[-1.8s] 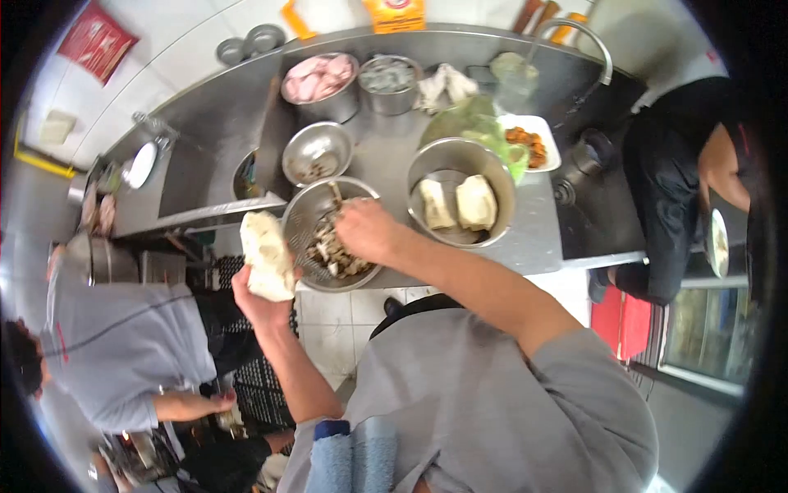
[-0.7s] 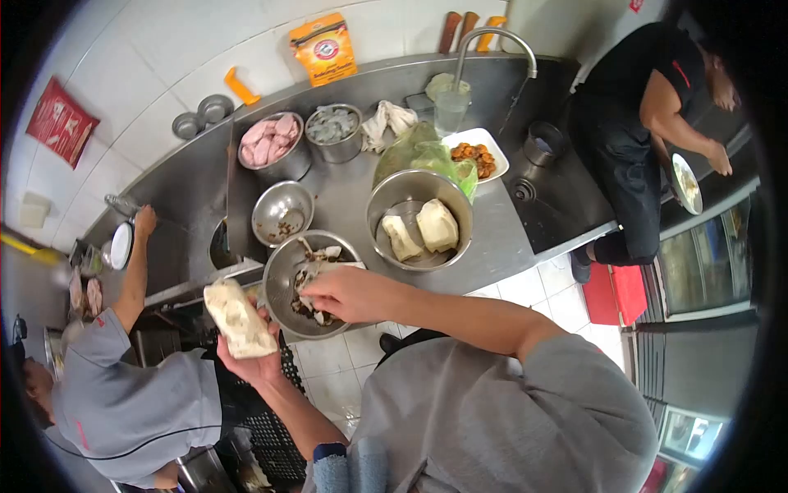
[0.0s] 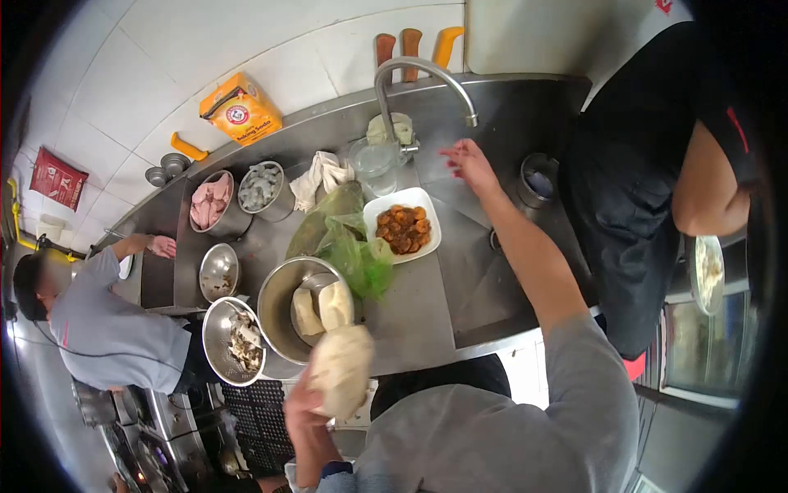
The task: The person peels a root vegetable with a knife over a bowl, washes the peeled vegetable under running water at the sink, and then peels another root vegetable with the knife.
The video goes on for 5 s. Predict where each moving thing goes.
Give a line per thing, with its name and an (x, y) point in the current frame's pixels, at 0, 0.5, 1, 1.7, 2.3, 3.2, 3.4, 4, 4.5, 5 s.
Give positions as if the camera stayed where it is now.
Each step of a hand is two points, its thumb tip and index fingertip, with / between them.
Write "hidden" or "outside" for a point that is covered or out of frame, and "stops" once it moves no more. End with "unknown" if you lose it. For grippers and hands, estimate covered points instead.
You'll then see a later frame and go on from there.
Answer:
peeled white root vegetable: (341, 370) (480, 289) (484, 244) (469, 210) (463, 213) (470, 207) (459, 199) stops
left hand: (316, 396)/(339, 342) (484, 284)/(478, 271) (478, 225)/(486, 228) (457, 198)/(464, 197) (456, 200)/(458, 201) (462, 198)/(460, 200) (452, 195)/(454, 196) (455, 194)/(454, 187) (455, 185)/(461, 183) (469, 186)/(463, 183)
right hand: (449, 153)/(455, 148) (412, 140)/(420, 128) (417, 150)/(424, 133) (464, 192)/(466, 186) (454, 189)/(451, 202) (453, 186)/(452, 191) (452, 185)/(449, 183) (452, 187)/(456, 180) (461, 172)/(455, 172) (471, 175)/(464, 182)

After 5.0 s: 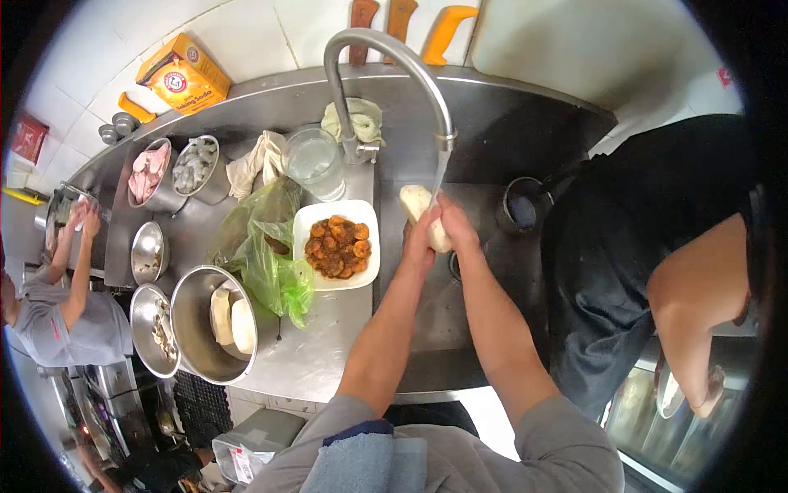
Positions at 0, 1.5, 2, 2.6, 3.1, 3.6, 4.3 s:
peeled white root vegetable: (426, 217) (428, 217) (429, 216) (441, 257) (441, 258) (456, 304) (305, 381)
left hand: (433, 208)/(429, 199) (408, 205)/(434, 196) (422, 197)/(436, 196) (437, 238)/(434, 231) (449, 254)/(422, 232) (448, 332)/(455, 303) (261, 435)/(267, 385)
right hand: (441, 192)/(432, 195) (432, 190)/(422, 193) (433, 216)/(435, 197) (415, 218)/(415, 220) (374, 162)/(386, 145) (404, 160)/(406, 159) (392, 349)/(394, 336)

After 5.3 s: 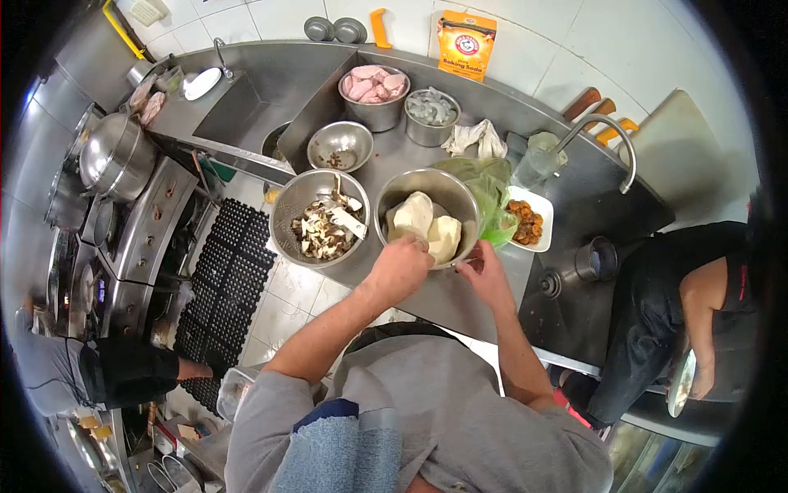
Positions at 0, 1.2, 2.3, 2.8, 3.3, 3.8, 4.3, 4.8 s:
brown-skinned root vegetable: hidden hidden (455, 177) (448, 169) (442, 155) (431, 115) (303, 206) (296, 223)
white-handled knife: (343, 219) (343, 219) (343, 219) (343, 219) (343, 219) (343, 219) (343, 219) (331, 193)
green plastic bag: (484, 191) (457, 171) (460, 186) (450, 181) (448, 181) (441, 177) stops
large steel pot: (428, 219) (427, 239) stops
left hand: (420, 270)/(421, 267) (407, 299)/(411, 291) (436, 181)/(438, 163) (424, 181)/(428, 166) (419, 178)/(437, 165) (398, 168)/(401, 146) (286, 182)/(310, 182) (274, 192)/(299, 195)
right hand: (457, 264)/(467, 244) (457, 180)/(454, 176) (475, 170)/(466, 160) (458, 181)/(458, 158) (441, 171)/(441, 139) (443, 127)/(447, 91) (297, 218)/(284, 156) (342, 216)/(340, 206)

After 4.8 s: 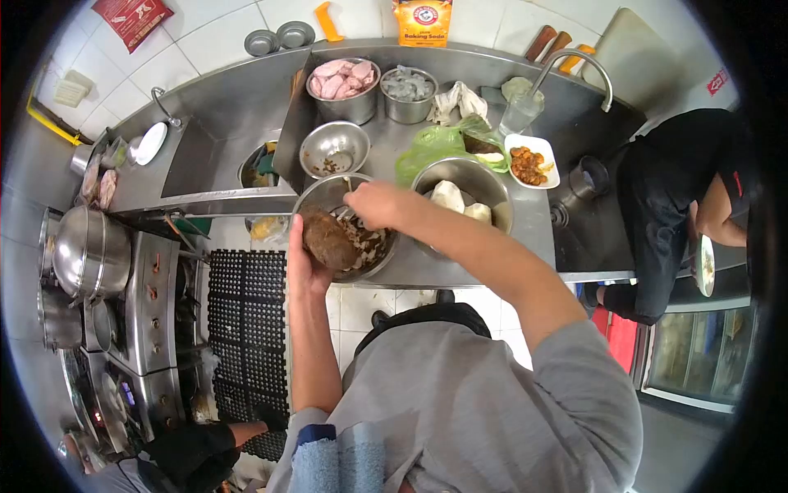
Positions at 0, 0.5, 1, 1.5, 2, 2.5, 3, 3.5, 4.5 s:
brown-skinned root vegetable: (329, 240) (321, 223) (300, 234) (297, 243) (293, 244) (296, 233) (293, 239) (296, 239) (304, 237)
white-handled knife: (351, 197) (362, 219) (335, 236) (334, 221) (362, 222) (336, 239) (311, 215) (340, 216) (335, 239)
left hand: (295, 216)/(320, 210) (285, 214)/(304, 204) (262, 240)/(274, 222) (269, 249)/(278, 226) (259, 246)/(272, 225) (265, 241)/(277, 222) (264, 252)/(276, 230) (264, 250)/(273, 227) (272, 236)/(288, 219)
right hand: (370, 217)/(362, 208) (367, 232)/(364, 220) (349, 244)/(338, 209) (344, 229)/(336, 215) (357, 223)/(350, 206) (345, 247)/(334, 211) (325, 227)/(323, 210) (346, 218)/(343, 230) (347, 248)/(328, 212)

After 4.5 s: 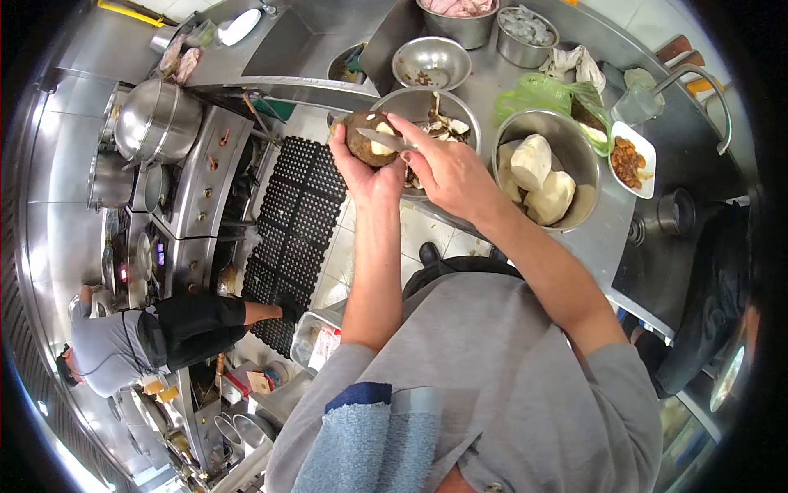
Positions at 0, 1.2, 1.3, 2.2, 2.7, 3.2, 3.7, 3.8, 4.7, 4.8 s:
brown-skinned root vegetable: (371, 137) (392, 141) (400, 144) (396, 141) (398, 134) (396, 143) (385, 148) (387, 143) (404, 155) (399, 153)
white-handled knife: (396, 143) (406, 125) (412, 118) (416, 117) (412, 118) (393, 103) (420, 126) (415, 147) (421, 102) (422, 108)
left hand: (335, 127)/(358, 114) (365, 113)/(391, 107) (373, 116)/(398, 109) (373, 112)/(401, 107) (372, 109)/(402, 102) (372, 119)/(398, 111) (356, 127)/(388, 115) (357, 122)/(388, 111) (374, 130)/(409, 121) (368, 129)/(404, 120)
right hand: (408, 159)/(399, 115) (425, 144)/(410, 113) (426, 129)/(415, 104) (432, 125)/(411, 100) (430, 125)/(408, 97) (418, 114)/(401, 98) (437, 128)/(431, 111) (434, 150)/(422, 123) (428, 103)/(415, 83) (435, 114)/(426, 118)

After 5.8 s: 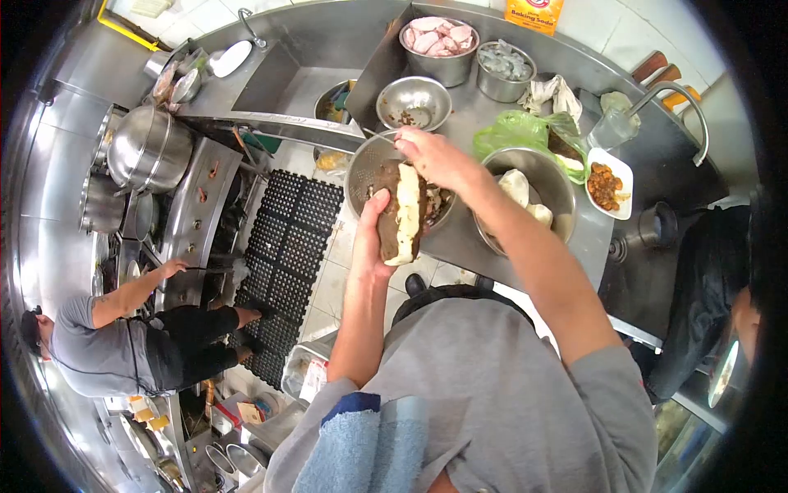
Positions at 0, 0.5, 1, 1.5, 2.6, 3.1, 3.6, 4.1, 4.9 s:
brown-skinned root vegetable: (400, 212) (373, 199) (373, 206) (371, 196) (377, 195) (375, 203) stops
white-handled knife: (396, 141) (395, 167) (413, 160) (385, 176) (379, 167) (397, 167) (392, 178) (371, 166) (404, 141)
left hand: (381, 191)/(406, 183) (359, 192)/(374, 174) (354, 213)/(374, 182) (396, 205)/(362, 167) (400, 202)/(376, 165) (383, 203)/(366, 165) (375, 189)/(364, 164) (377, 192)/(365, 165) (362, 196)/(380, 171)
right hand: (396, 141)/(392, 127) (409, 173)/(394, 148) (415, 155)/(403, 152) (407, 186)/(397, 161) (395, 172)/(387, 153) (413, 169)/(403, 155) (407, 186)/(395, 155) (386, 173)/(380, 151) (409, 127)/(398, 149)

